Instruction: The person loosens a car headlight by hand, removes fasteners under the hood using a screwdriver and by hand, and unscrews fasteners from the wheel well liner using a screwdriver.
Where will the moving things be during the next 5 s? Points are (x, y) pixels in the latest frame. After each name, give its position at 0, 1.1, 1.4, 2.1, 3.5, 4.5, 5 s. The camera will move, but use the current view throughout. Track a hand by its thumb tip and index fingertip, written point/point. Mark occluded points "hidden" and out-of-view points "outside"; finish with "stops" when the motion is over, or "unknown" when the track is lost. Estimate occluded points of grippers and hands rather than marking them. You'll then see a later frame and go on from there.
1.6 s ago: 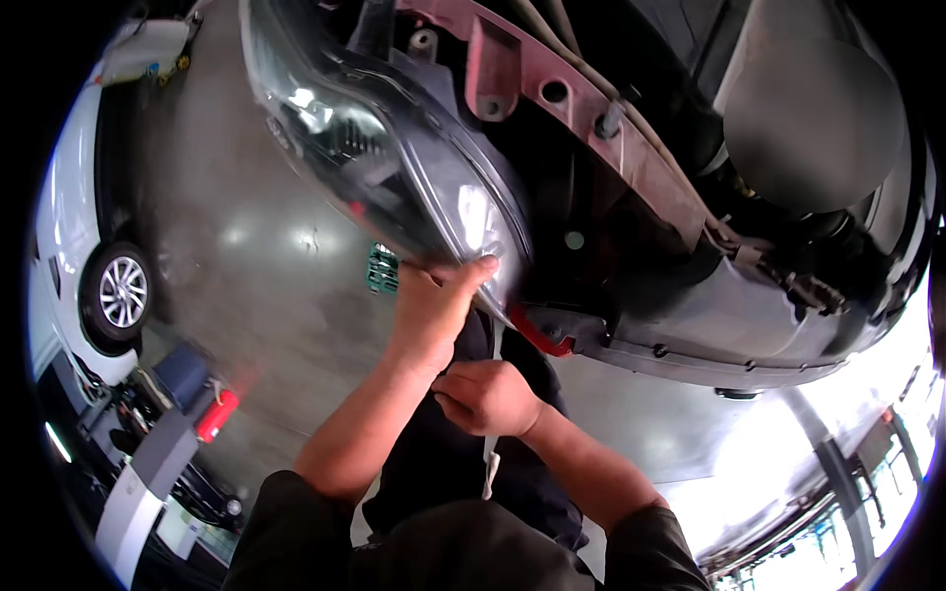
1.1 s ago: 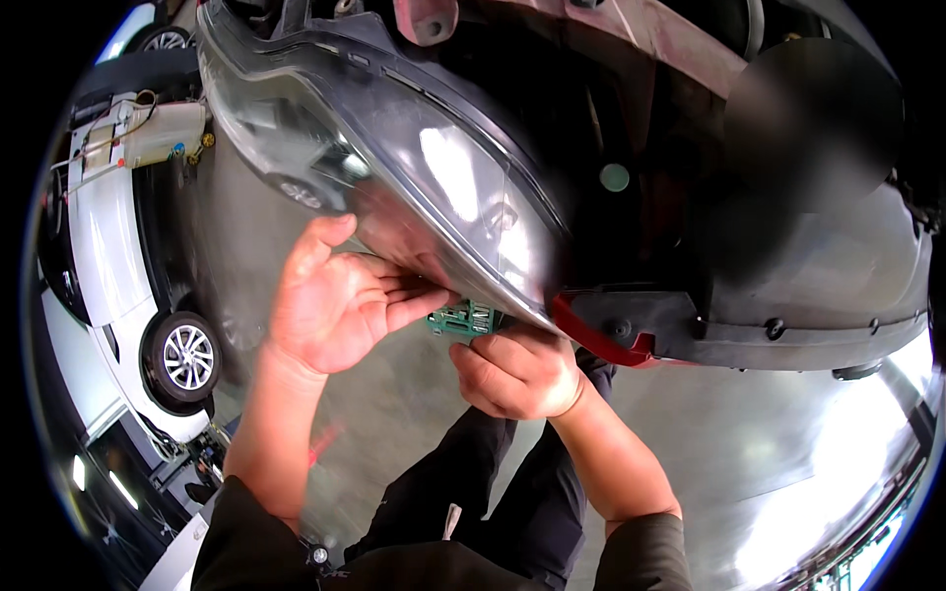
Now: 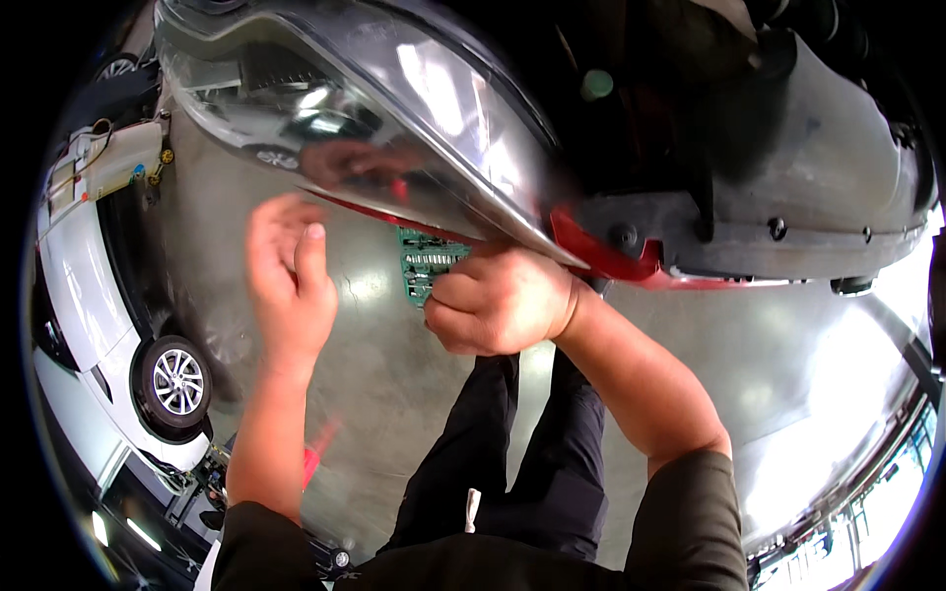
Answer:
clear car headlight assembly: (370, 118) (245, 119) (246, 99) (261, 99) (351, 60) stops
left hand: (321, 224)/(329, 213) (313, 191)/(272, 136) (314, 173)/(292, 112) (431, 193)/(428, 151) (459, 493)/(456, 487) (884, 340)/(876, 335) (899, 278)/(889, 272)
right hand: (452, 315)/(459, 309) (424, 289)/(414, 288) (417, 320)/(419, 317) (470, 336)/(482, 330) (678, 522)/(677, 524) (789, 469)/(785, 467) (933, 324)/(932, 318)

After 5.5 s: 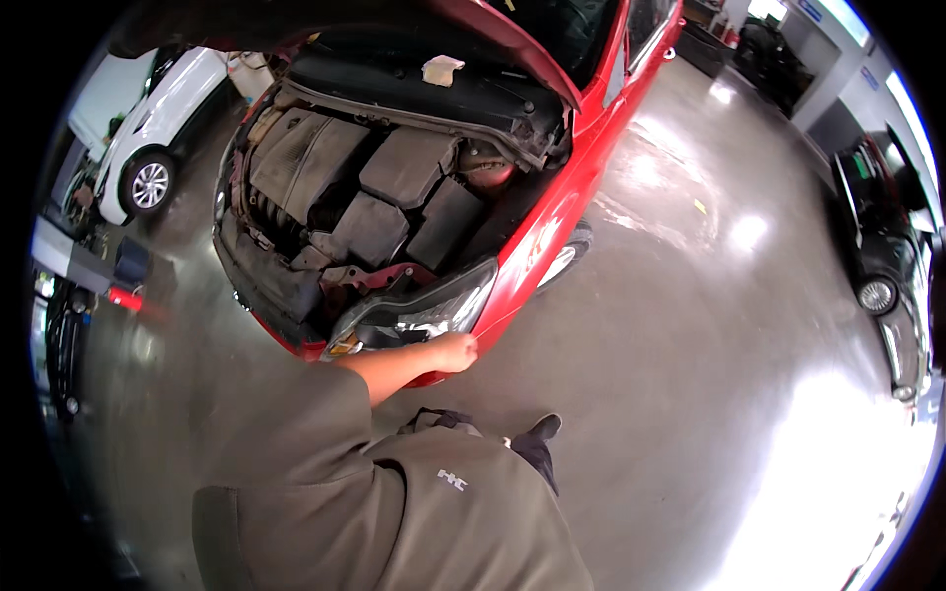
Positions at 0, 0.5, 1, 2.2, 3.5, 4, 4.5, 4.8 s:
handful of small metal bolts: hidden hidden hidden hidden (389, 107) (400, 91) stops
left hand: (472, 358)/(472, 355) (484, 354)/(481, 353) (475, 451)/(476, 458) (561, 492)/(565, 488) (517, 496)/(522, 493) stops
right hand: (544, 528)/(540, 530) (712, 348)/(708, 346) (552, 223)/(545, 221) (392, 103)/(365, 93) (388, 108)/(382, 108) (398, 84)/(395, 84) (390, 111)/(387, 110) (388, 110)/(388, 110)

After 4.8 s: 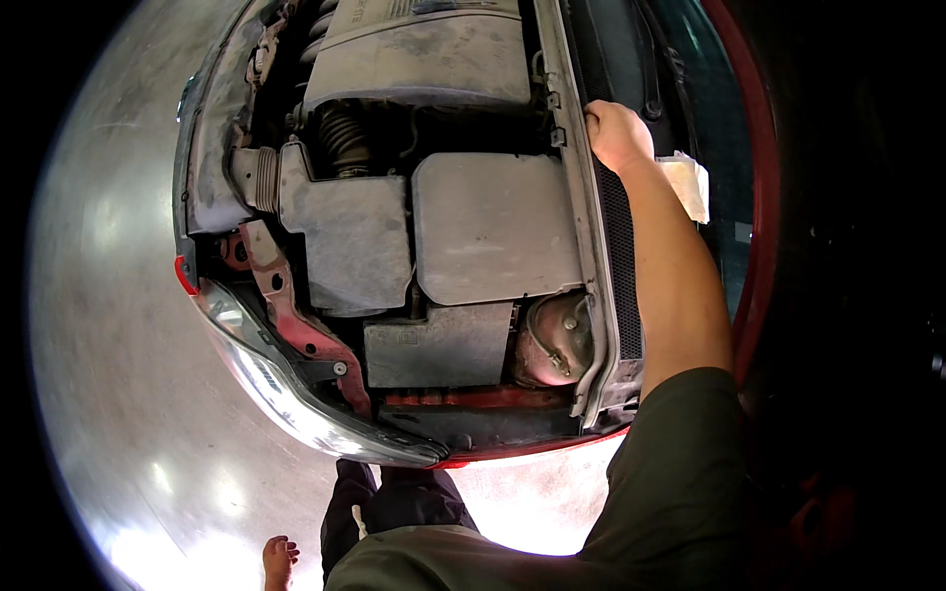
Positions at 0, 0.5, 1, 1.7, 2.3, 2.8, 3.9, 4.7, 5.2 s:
handful of small metal bolts: (628, 133) (625, 135) (601, 144) (550, 164) (111, 453) (51, 340) hidden outside hidden
left hand: (281, 544)/(286, 539) (279, 545)/(282, 539) (280, 538)/(284, 534) (272, 532)/(278, 530) (114, 436)/(116, 426) unknown
right hand: (589, 119)/(588, 116) (632, 113)/(625, 110) (591, 121)/(583, 113) (557, 135)/(535, 135) (102, 423)/(96, 434) unknown

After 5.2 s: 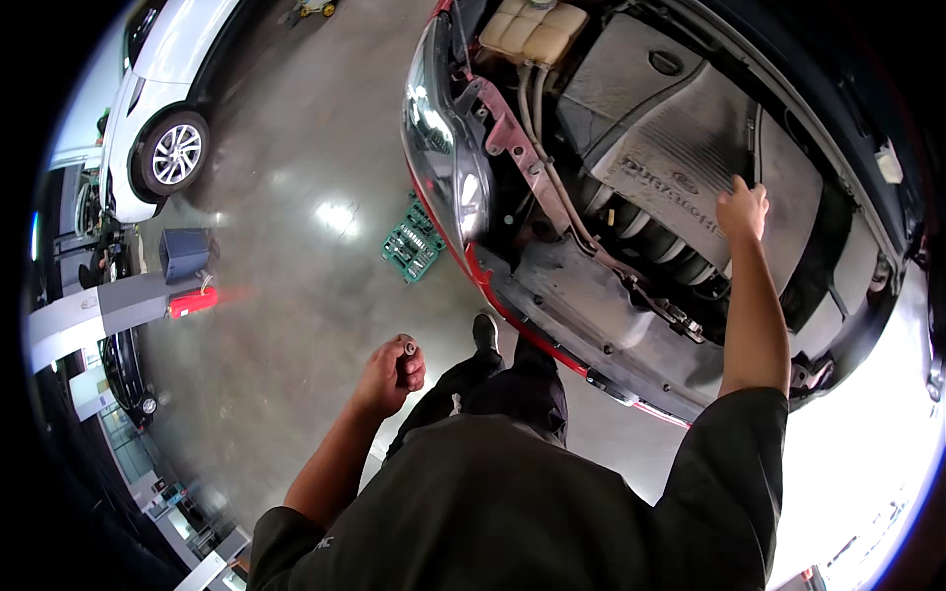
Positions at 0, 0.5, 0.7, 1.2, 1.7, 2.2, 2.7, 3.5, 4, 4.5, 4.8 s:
black-handled screwdriver: (751, 152) (716, 182) (583, 196) (407, 141) (380, 132) (386, 150) (504, 98) (496, 74) (498, 78) (490, 70) (460, 58)
handful of small metal bolts: (408, 350) (394, 281) (410, 218) (406, 136) hidden hidden hidden hidden hidden hidden hidden
single metal bolt with washer: (409, 347) (395, 279) (412, 215) (409, 130) (412, 138) (422, 140) (492, 93) (486, 88) hidden hidden hidden
left hand: (405, 344)/(407, 355) (393, 275)/(393, 284) (407, 208)/(406, 221) (412, 122)/(407, 131) (416, 128)/(412, 138) (427, 138)/(417, 156) (434, 137)/(444, 138) (480, 106)/(484, 100) (484, 96)/(488, 98) (491, 97)/(493, 100) (491, 101)/(490, 101)
right hand: (724, 194)/(737, 177) (719, 220)/(711, 206) (596, 237)/(588, 207) (441, 182)/(457, 165) (414, 166)/(429, 151) (414, 149)/(426, 142) (498, 91)/(497, 98) (493, 84)/(489, 91) (493, 87)/(490, 92) (488, 82)/(486, 90) (468, 56)/(475, 64)

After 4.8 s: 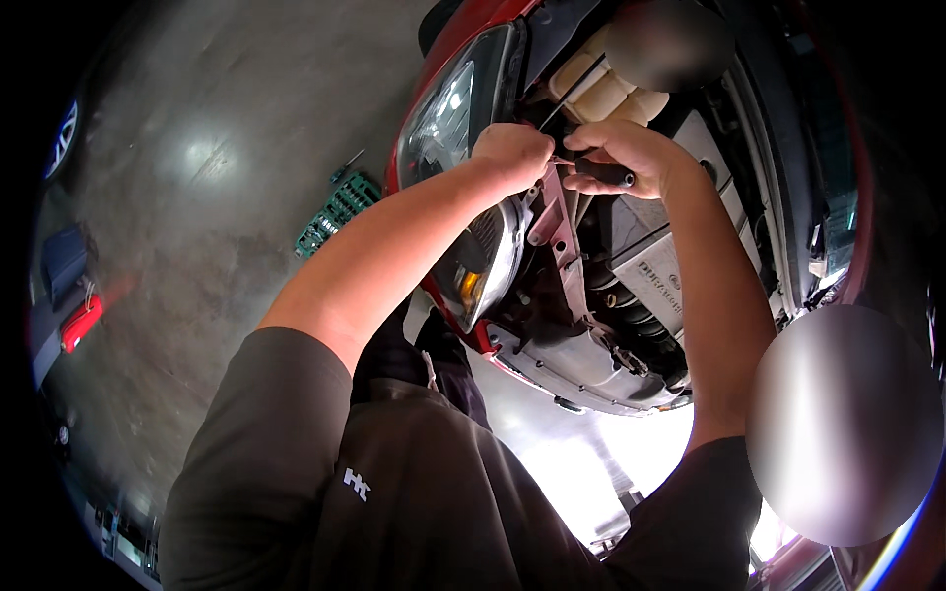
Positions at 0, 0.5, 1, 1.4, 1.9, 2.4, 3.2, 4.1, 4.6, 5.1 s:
black-handled screwdriver: (582, 167) (582, 163) (572, 160) (570, 145) (572, 154) (572, 160) (564, 161) (568, 160) (582, 149) (580, 141)
left hand: (539, 169)/(532, 161) (540, 169)/(534, 158) (535, 168)/(527, 159) (539, 160)/(534, 146) (539, 158)/(533, 143) (539, 161)/(538, 148) (539, 164)/(537, 154) (544, 166)/(542, 154) (270, 371)/(271, 370) (275, 417)/(285, 415)
right hand: (573, 144)/(571, 153) (587, 152)/(607, 157) (585, 166)/(582, 153) (584, 158)/(580, 143) (585, 167)/(581, 151) (585, 159)/(589, 147) (571, 163)/(580, 150) (587, 150)/(591, 140) (600, 137)/(609, 122) (584, 131)/(587, 105)

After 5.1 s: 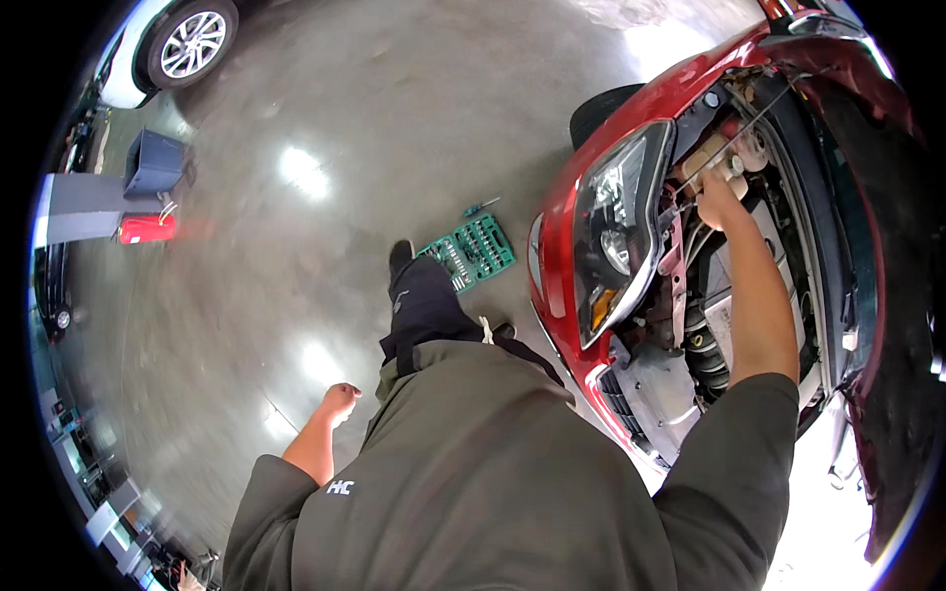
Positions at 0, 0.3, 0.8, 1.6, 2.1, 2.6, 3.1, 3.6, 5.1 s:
black-handled screwdriver: (695, 199) (694, 211) (695, 223) (679, 244) (662, 254) (663, 252) (661, 245) (673, 235) (665, 232)
left hand: (350, 393)/(361, 395) (285, 313)/(294, 318) (302, 72)/(306, 81) (464, 14)/(459, 23) outside (538, 8)/(533, 16) (525, 10)/(519, 18) outside/(539, 5) outside/(532, 7)
right hand: (699, 192)/(700, 178) (708, 196)/(718, 200) (707, 219)/(715, 231) (693, 246)/(690, 262) (672, 257)/(664, 264) (652, 253)/(651, 261) (656, 253)/(655, 257) (675, 236)/(674, 244) (665, 242)/(663, 247)

